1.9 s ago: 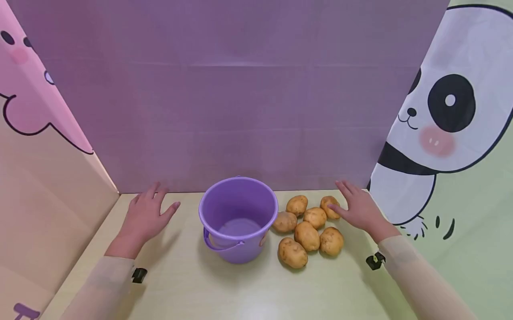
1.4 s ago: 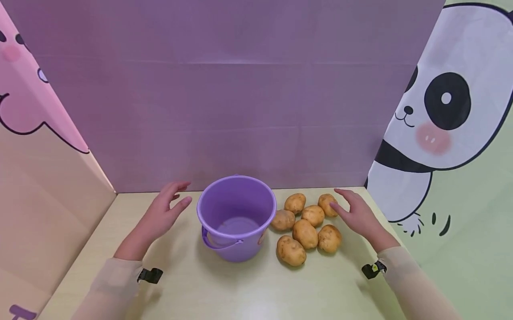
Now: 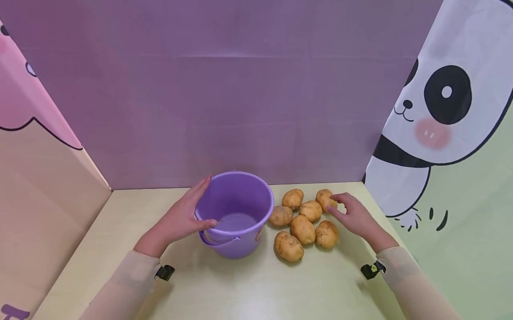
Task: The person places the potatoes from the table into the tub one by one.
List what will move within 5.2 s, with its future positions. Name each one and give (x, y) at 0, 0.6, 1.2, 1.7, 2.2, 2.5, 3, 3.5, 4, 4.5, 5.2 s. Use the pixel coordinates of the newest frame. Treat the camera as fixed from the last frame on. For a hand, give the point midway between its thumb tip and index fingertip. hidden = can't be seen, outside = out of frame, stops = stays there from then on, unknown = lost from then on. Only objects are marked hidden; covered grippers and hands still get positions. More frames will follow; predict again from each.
round yellow-brown potato: (326, 235) (326, 235) (326, 233) (328, 230) (324, 213) (314, 206) (304, 197) (291, 189) (274, 185) (260, 184) (245, 185)
right hand: (319, 202) (314, 224) (312, 230) (314, 226) (309, 210) (300, 204) (290, 196) (277, 188) (259, 185) (246, 185) (232, 187)

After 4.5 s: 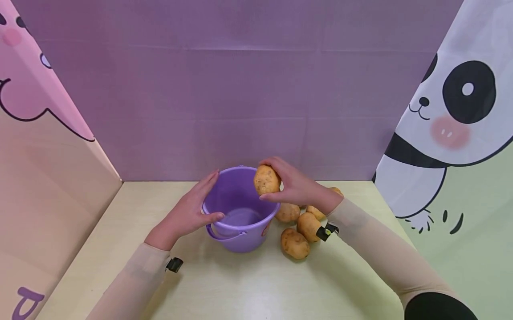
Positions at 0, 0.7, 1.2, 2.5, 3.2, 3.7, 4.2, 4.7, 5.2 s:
round yellow-brown potato: (267, 180) (253, 181) (248, 184) (241, 219) stops
right hand: (253, 181) (239, 182) (236, 184) (249, 181) (291, 175) (314, 180) (322, 187) stops

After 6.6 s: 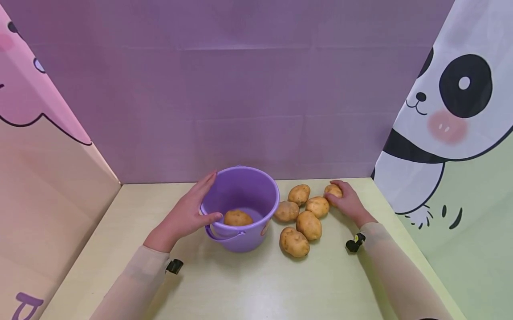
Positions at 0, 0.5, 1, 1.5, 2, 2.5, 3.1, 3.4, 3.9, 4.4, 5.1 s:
small oval potato: (333, 194) (334, 191) (331, 186) (324, 179) (315, 172) (304, 167) (289, 165) (281, 167) (270, 171) (259, 174) (252, 173)
right hand: (319, 187) (320, 185) (316, 181) (308, 175) (299, 169) (288, 165) (273, 163) (266, 165) (253, 169) (243, 173) (236, 174)

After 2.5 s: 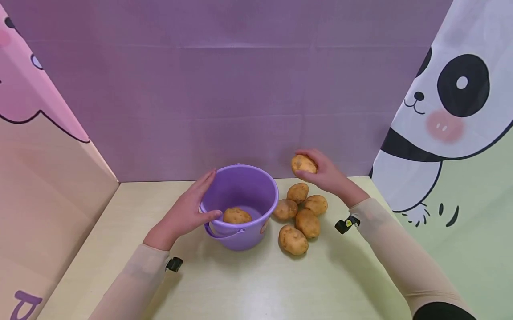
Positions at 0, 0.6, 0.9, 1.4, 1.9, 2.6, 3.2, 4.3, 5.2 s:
small oval potato: (304, 165) (289, 164) (282, 165) (270, 169) (260, 172) (253, 172) (248, 208) stops
right hand: (287, 163) (272, 162) (265, 164) (253, 168) (243, 171) (235, 173) (236, 175) (268, 178) (279, 214)

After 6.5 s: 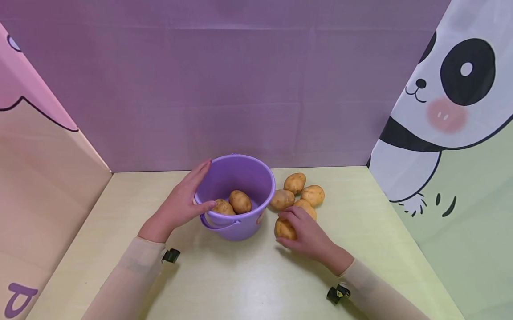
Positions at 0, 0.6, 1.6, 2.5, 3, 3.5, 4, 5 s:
large oblong potato: (286, 229) (285, 230) (284, 229) (287, 218) (292, 207) (296, 195) (291, 184) (273, 176)
right hand: (271, 227) (270, 229) (269, 226) (273, 216) (277, 204) (279, 193) (275, 182) (256, 173)

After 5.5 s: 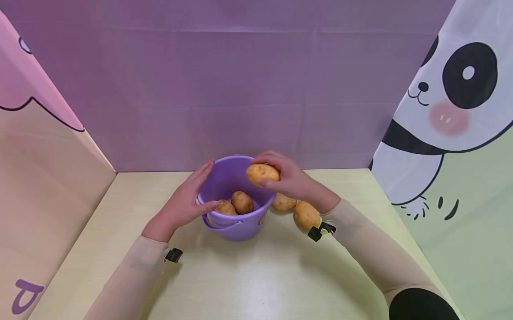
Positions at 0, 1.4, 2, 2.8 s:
large oblong potato: (263, 175) (248, 189) (245, 212) (245, 212)
right hand: (247, 173) (234, 172) (235, 173) (258, 176)

